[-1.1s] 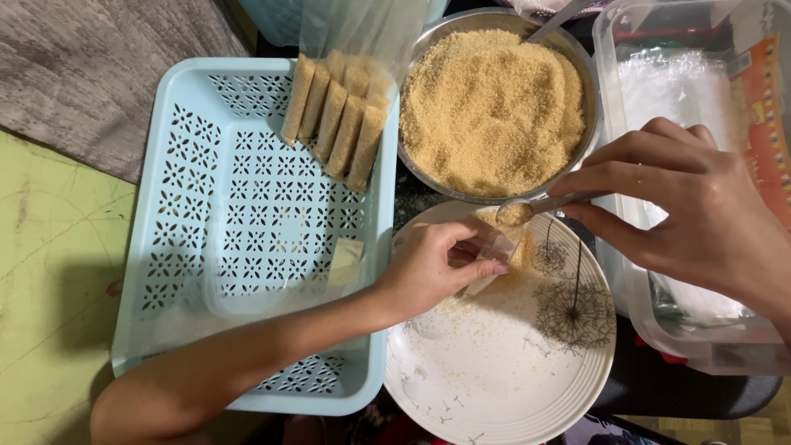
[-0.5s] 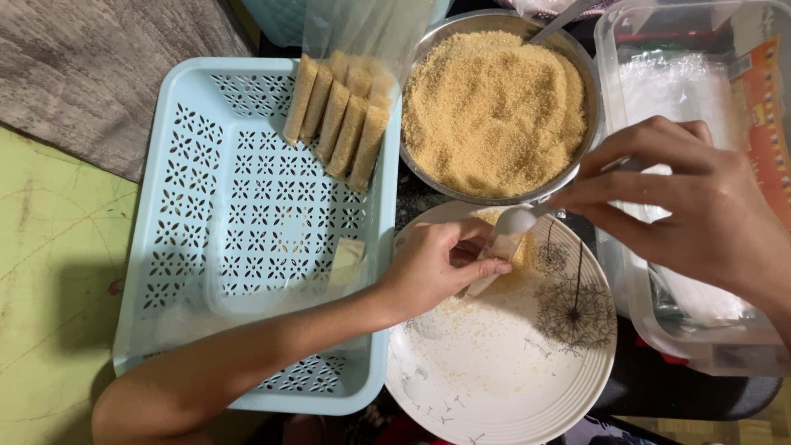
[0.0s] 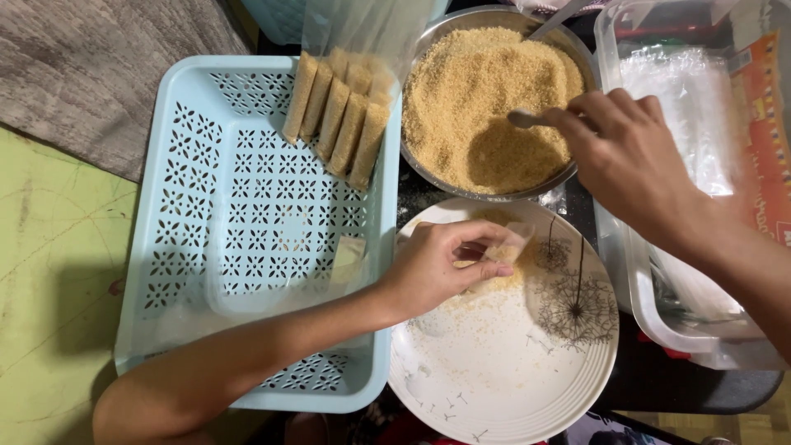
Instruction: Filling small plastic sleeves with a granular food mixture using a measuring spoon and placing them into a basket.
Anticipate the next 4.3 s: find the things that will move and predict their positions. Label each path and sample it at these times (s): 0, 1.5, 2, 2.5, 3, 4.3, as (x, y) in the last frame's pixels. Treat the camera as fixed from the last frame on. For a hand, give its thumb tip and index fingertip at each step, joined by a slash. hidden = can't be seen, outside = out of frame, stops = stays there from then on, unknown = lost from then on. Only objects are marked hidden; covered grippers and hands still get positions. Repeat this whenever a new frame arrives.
grey measuring spoon: (544, 120) (562, 205) (551, 209) (542, 144) (518, 156) (555, 206)
right hand: (577, 131)/(533, 107) (581, 208)/(557, 187) (583, 201)/(561, 193) (559, 142)/(545, 132) (524, 162)/(515, 145) (580, 202)/(565, 192)

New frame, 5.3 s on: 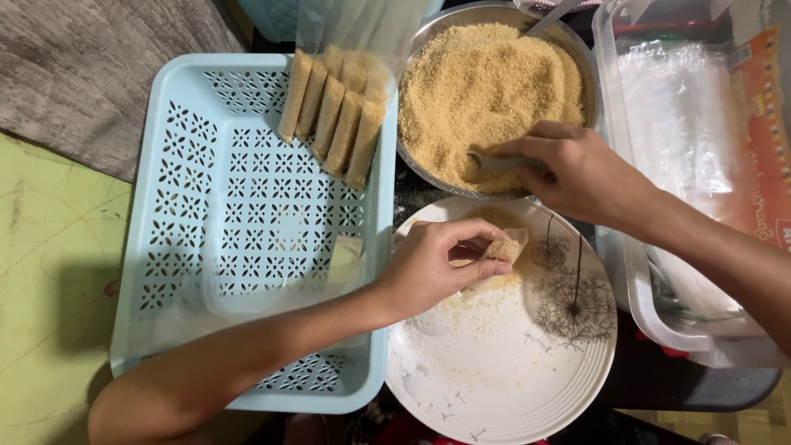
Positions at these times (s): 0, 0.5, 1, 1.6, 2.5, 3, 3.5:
grey measuring spoon: (509, 162) (557, 167) (561, 196) (555, 197) (530, 155) (529, 147) (529, 147)
small clear plastic sleeve: (497, 255) (493, 254) (492, 256) (493, 254) (491, 254) (494, 255) (503, 227)
left hand: (513, 269)/(509, 241) (507, 270)/(514, 235) (507, 270)/(506, 241) (506, 270)/(503, 245) (502, 260)/(508, 237) (502, 256)/(511, 232) (509, 269)/(510, 237)
right hand: (514, 171)/(499, 157) (556, 178)/(546, 158) (577, 200)/(558, 183) (571, 197)/(559, 180) (546, 156)/(534, 144) (529, 232)/(520, 217) (543, 218)/(532, 200)

